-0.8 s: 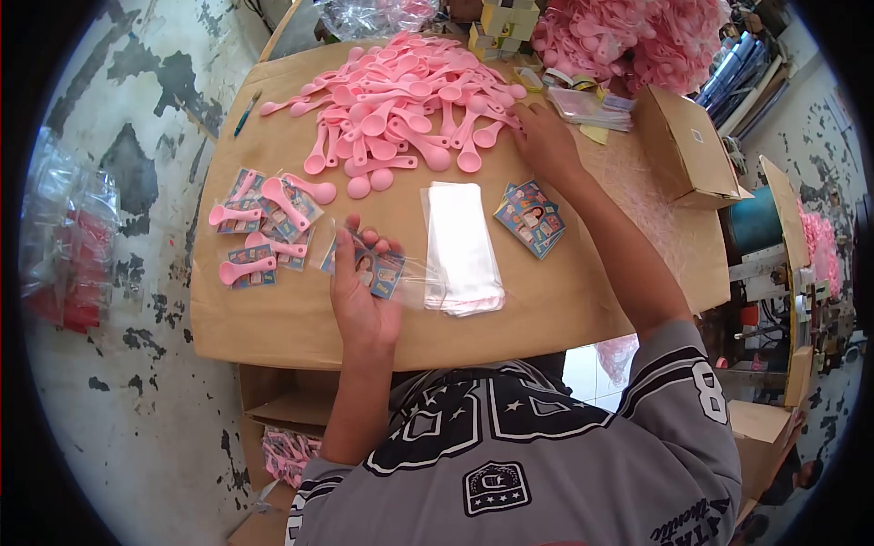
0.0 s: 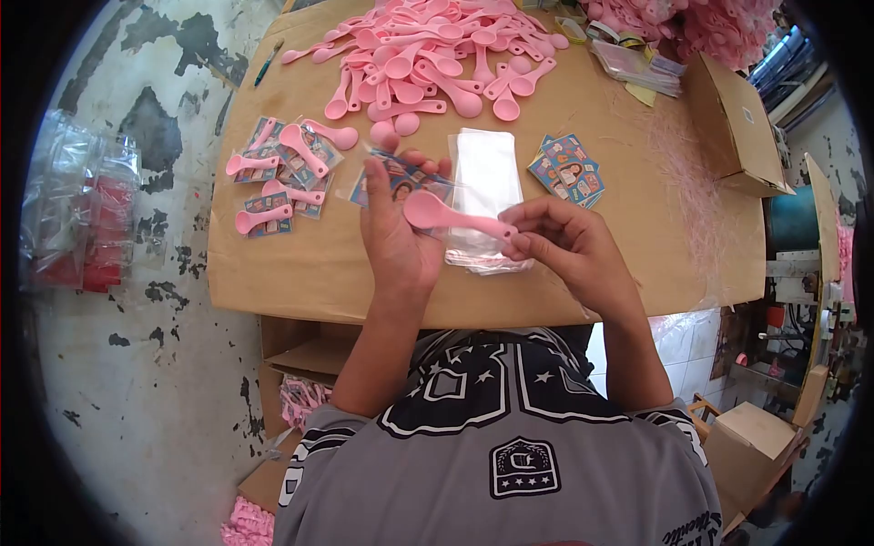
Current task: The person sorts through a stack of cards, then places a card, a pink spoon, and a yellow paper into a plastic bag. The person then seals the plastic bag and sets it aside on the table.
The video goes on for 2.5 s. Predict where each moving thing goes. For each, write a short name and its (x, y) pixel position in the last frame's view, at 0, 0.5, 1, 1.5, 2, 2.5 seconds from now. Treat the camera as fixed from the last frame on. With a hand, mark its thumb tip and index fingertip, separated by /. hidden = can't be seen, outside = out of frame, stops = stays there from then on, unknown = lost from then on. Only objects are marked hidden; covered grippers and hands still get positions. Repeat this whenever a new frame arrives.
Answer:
clear plastic bag with yellow-backed picture card: (421, 195) (447, 222) (484, 237) (509, 235) (489, 253) (511, 262)
pink plastic spoon: (455, 218) (426, 200) (465, 202) (509, 203) hidden hidden
left hand: (361, 162)/(392, 138) (393, 173)/(429, 155) (453, 161)/(491, 148) (506, 205)/(509, 161) (499, 220)/(477, 154) (522, 230)/(511, 179)
right hand: (518, 235)/(511, 223) (479, 238)/(492, 194) (529, 223)/(499, 213) (525, 220)/(532, 170) (507, 179)/(506, 155) (608, 146)/(619, 137)

